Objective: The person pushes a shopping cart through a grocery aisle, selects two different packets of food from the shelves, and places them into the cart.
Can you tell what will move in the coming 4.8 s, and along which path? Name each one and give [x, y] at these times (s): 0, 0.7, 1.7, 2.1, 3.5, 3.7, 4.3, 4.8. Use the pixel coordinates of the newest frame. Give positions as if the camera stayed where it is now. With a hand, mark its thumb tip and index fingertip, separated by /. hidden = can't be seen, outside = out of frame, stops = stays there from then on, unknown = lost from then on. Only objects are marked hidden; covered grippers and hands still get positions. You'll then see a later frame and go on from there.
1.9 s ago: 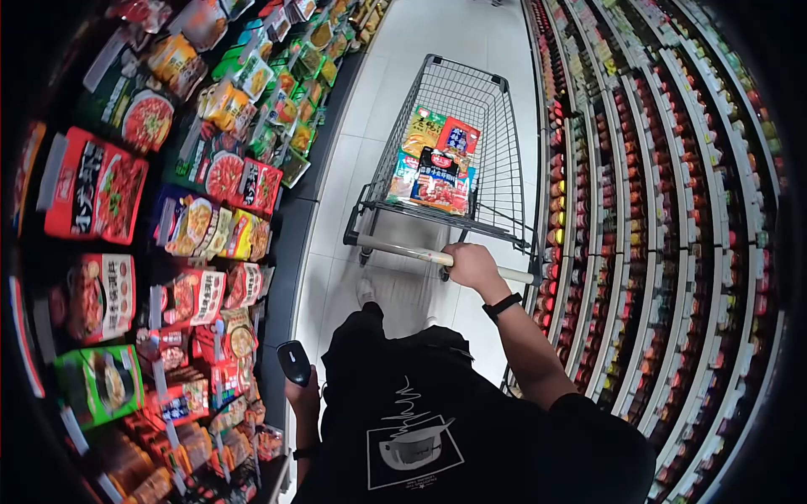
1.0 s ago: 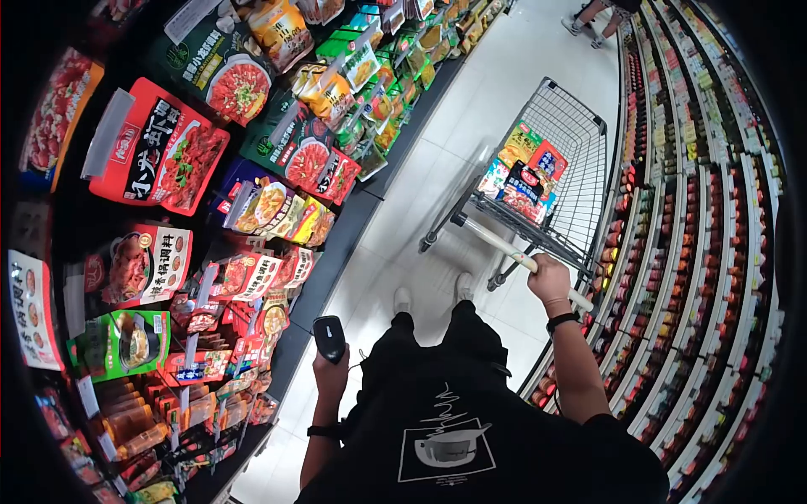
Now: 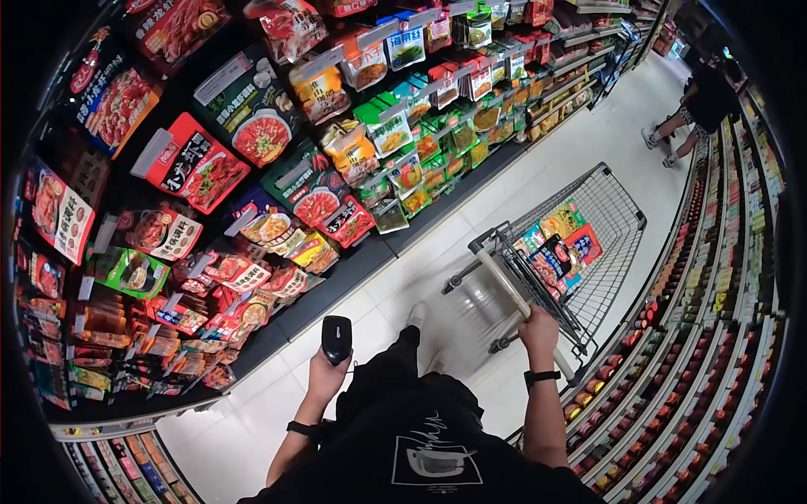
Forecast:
metal shopping cart: [565, 258] [576, 228] [590, 205] stops
black computer mouse: [337, 339] [333, 251] [358, 281] [328, 309] [333, 309] [339, 282] [412, 221] [426, 225]
blue and white kelp packet: [406, 47] [406, 47] [406, 47] [406, 47] [450, 69] [478, 118] [570, 272] [581, 253]
left hand: [351, 352]/[343, 347] [345, 261]/[340, 257] [378, 282]/[370, 287] [348, 305]/[345, 311] [354, 307]/[350, 313] [358, 286]/[355, 292] [427, 234]/[419, 239] [443, 239]/[433, 241]
right hand: [530, 320]/[531, 317] [540, 289]/[546, 287] [424, 131]/[422, 130] [379, 95]/[384, 84] [457, 58]/[448, 58] [490, 103]/[487, 107] [581, 261]/[579, 259] [584, 241]/[585, 249]

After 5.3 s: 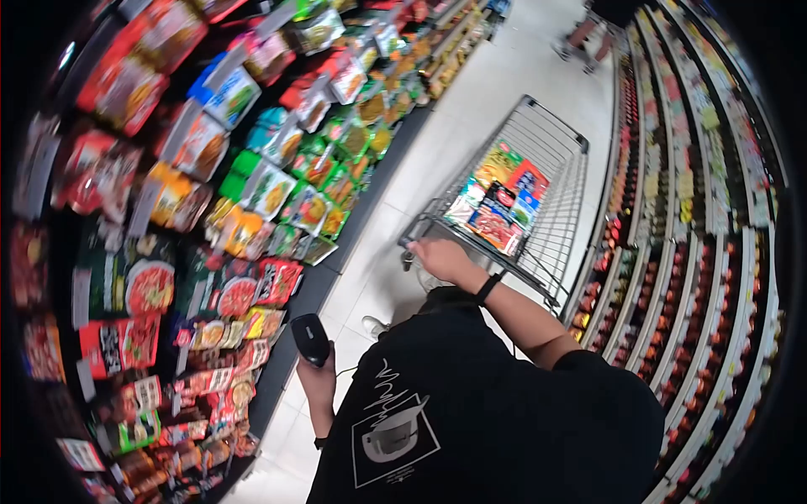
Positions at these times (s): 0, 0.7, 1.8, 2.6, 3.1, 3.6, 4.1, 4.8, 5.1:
metal shopping cart: [511, 202] [473, 230] [506, 243] [512, 235] [506, 279] [501, 306] [479, 336] [431, 345] [401, 368]
black computer mouse: [310, 339] [275, 391] [341, 381] [389, 416] [384, 472] outside outside outside outside
left hand: [331, 345]/[322, 344] [291, 392]/[289, 392] [360, 386]/[349, 384] [409, 430]/[391, 417] [400, 475]/[389, 473] outside outside outside outside
right hand: [411, 248]/[423, 251] [404, 269]/[417, 262] [404, 288]/[413, 277] [404, 290]/[410, 280] [411, 303]/[416, 299] [423, 322]/[429, 319] [413, 351]/[416, 353] [392, 366]/[408, 361] [368, 391]/[382, 389]

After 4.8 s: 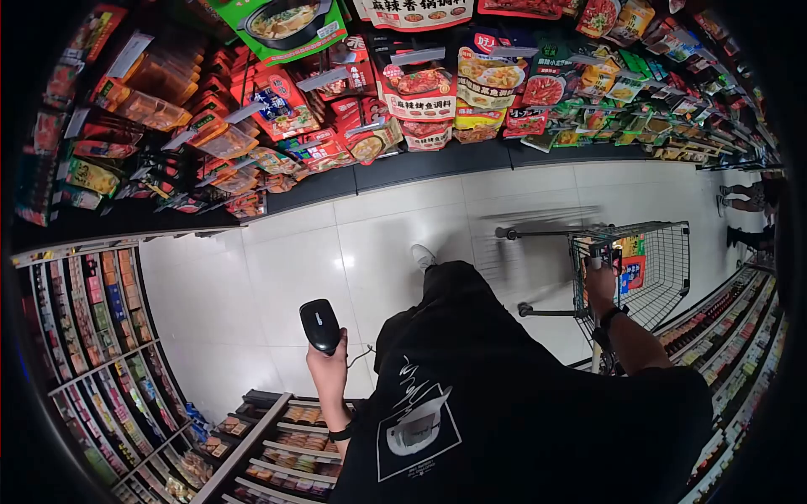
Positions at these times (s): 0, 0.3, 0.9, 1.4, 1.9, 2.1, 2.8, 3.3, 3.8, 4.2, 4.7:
metal shopping cart: [630, 275] [615, 274] [583, 278] [549, 280] [507, 295] [488, 301] [443, 319] [418, 320] [387, 318] [373, 317] [377, 319]
black computer mouse: [320, 325] [322, 299] [273, 276] [242, 263] [260, 308] [257, 343] [196, 352] [162, 328] [161, 333] [167, 339] [170, 339]
left hand: [345, 333]/[339, 335] [342, 312]/[332, 312] [284, 292]/[277, 280] [247, 281]/[247, 266] [260, 328]/[261, 309] [256, 359]/[257, 343] [199, 366]/[198, 353] [165, 341]/[165, 331] [165, 345]/[164, 337] [171, 350]/[170, 342] [173, 350]/[173, 342]
right hand: [589, 262]/[594, 271] [563, 262]/[567, 271] [495, 259]/[507, 264] [428, 271]/[444, 270] [366, 301]/[374, 301] [345, 322]/[351, 322] [292, 353]/[299, 354] [270, 340]/[277, 340] [240, 326]/[246, 327] [228, 323]/[234, 323] [232, 327]/[240, 326]

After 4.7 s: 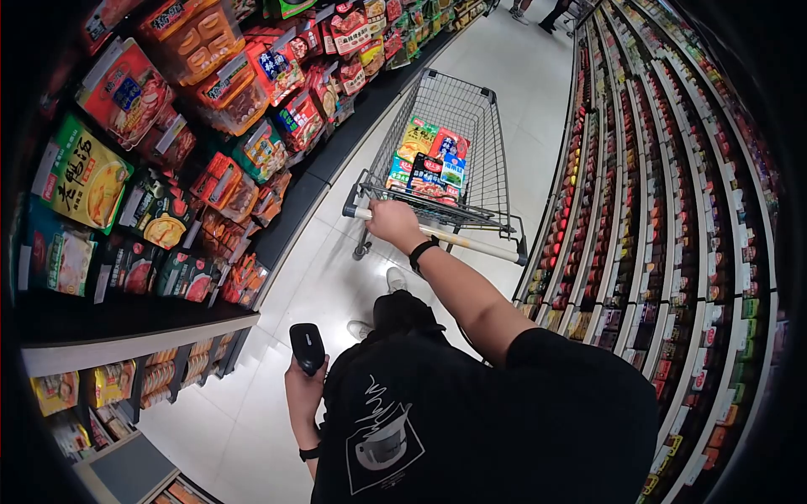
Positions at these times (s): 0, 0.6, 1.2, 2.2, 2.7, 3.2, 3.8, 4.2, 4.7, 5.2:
metal shopping cart: [444, 161] [451, 152] [457, 140] [461, 116] [457, 103] stops
black computer mouse: [308, 348] [324, 296] [359, 234] [232, 215] [219, 214] [231, 204] [238, 222] [240, 233] [236, 249] [221, 258]
dark green seasoning packet: [261, 151] [261, 151] [261, 151] [261, 151] [261, 151] [261, 151] [268, 149] [271, 150] [277, 154] [297, 174]
left hand: [326, 358]/[313, 352] [340, 312]/[326, 304] [373, 249]/[359, 238] [241, 220]/[234, 220] [231, 217]/[222, 219] [248, 204]/[238, 204] [254, 214]/[244, 225] [257, 225]/[247, 237] [253, 248]/[241, 253] [237, 264]/[224, 262]
right hand: [371, 221]/[377, 215] [385, 196]/[389, 191] [400, 159]/[404, 156] [374, 125]/[369, 111] [294, 136]/[297, 134] [275, 138]/[277, 137] [274, 133]/[276, 132] [275, 139]/[269, 141] [276, 142]/[276, 144] [294, 163]/[297, 163]

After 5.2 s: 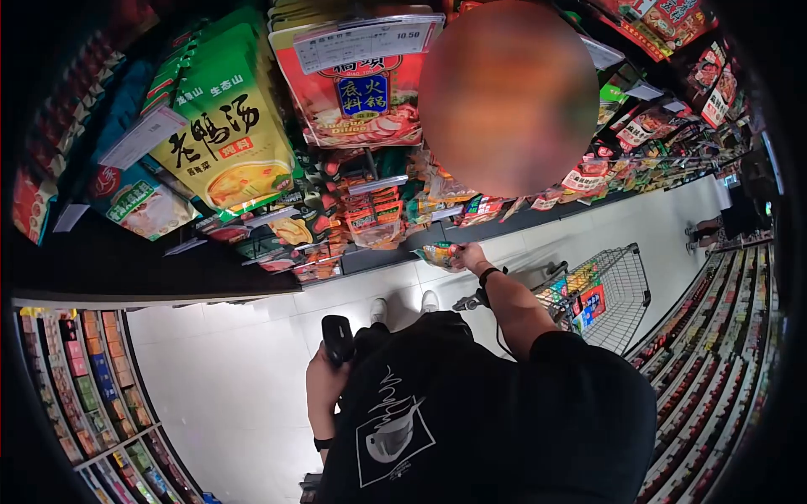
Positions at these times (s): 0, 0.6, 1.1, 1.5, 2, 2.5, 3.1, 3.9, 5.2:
metal shopping cart: [595, 299] [595, 299] [595, 299] [595, 299] [595, 299] [595, 299] [617, 312] [605, 311] [626, 302]
black computer mouse: [337, 339] [399, 295] [480, 307] [511, 297] [514, 311] [521, 311] [499, 313] [432, 322] [546, 299]
dark green seasoning packet: [441, 256] [502, 297] [632, 366] [612, 331] [570, 310] [626, 271] stops
left hand: [349, 362]/[337, 344] [399, 313]/[393, 297] [471, 322]/[471, 308] [508, 317]/[510, 294] [518, 331]/[509, 315] [526, 329]/[516, 314] [504, 331]/[495, 316] [441, 341]/[431, 328] [546, 316]/[545, 298]
right hand: [449, 251]/[450, 250] [537, 326]/[541, 304] [664, 402]/[662, 393] [650, 358]/[656, 345] [617, 312]/[615, 314] [592, 309]/[591, 304] [569, 325]/[574, 313] [555, 337]/[565, 323] [594, 340]/[596, 342]

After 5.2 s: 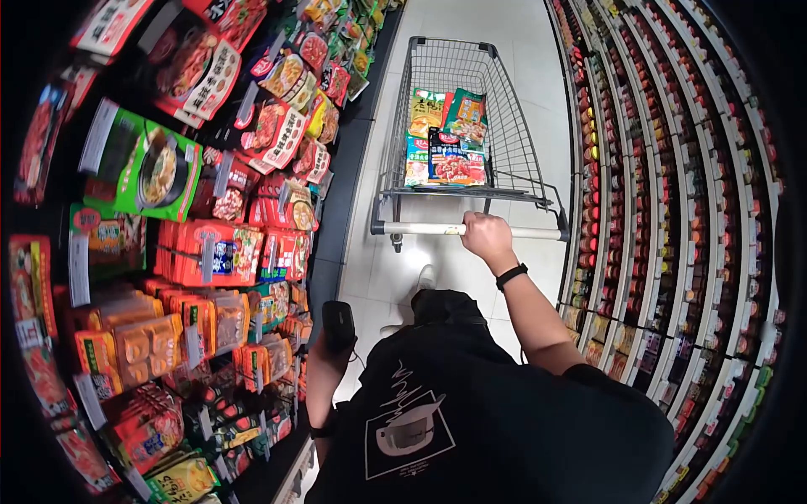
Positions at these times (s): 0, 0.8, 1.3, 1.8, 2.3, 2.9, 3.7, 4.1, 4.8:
metal shopping cart: [460, 136] [455, 84] [434, 67] [439, 65] [456, 54] [481, 45] [482, 31] [471, 20] [469, 8]
black computer mouse: [338, 326] [356, 257] [311, 195] [307, 190] [345, 145] [410, 107] [426, 79] [416, 44] [424, 36]
left hand: [354, 339]/[339, 324] [367, 274]/[352, 259] [317, 212]/[310, 197] [311, 202]/[304, 192] [353, 160]/[344, 149] [421, 123]/[410, 114] [436, 89]/[423, 84] [425, 51]/[416, 47] [432, 41]/[423, 40]
right hand: [468, 228]/[472, 227] [450, 148]/[452, 149] [430, 136]/[439, 140] [444, 116]/[450, 120] [449, 93]/[449, 89] [502, 83]/[506, 84] [500, 72]/[506, 77] [494, 56]/[501, 60] [493, 29]/[495, 35]

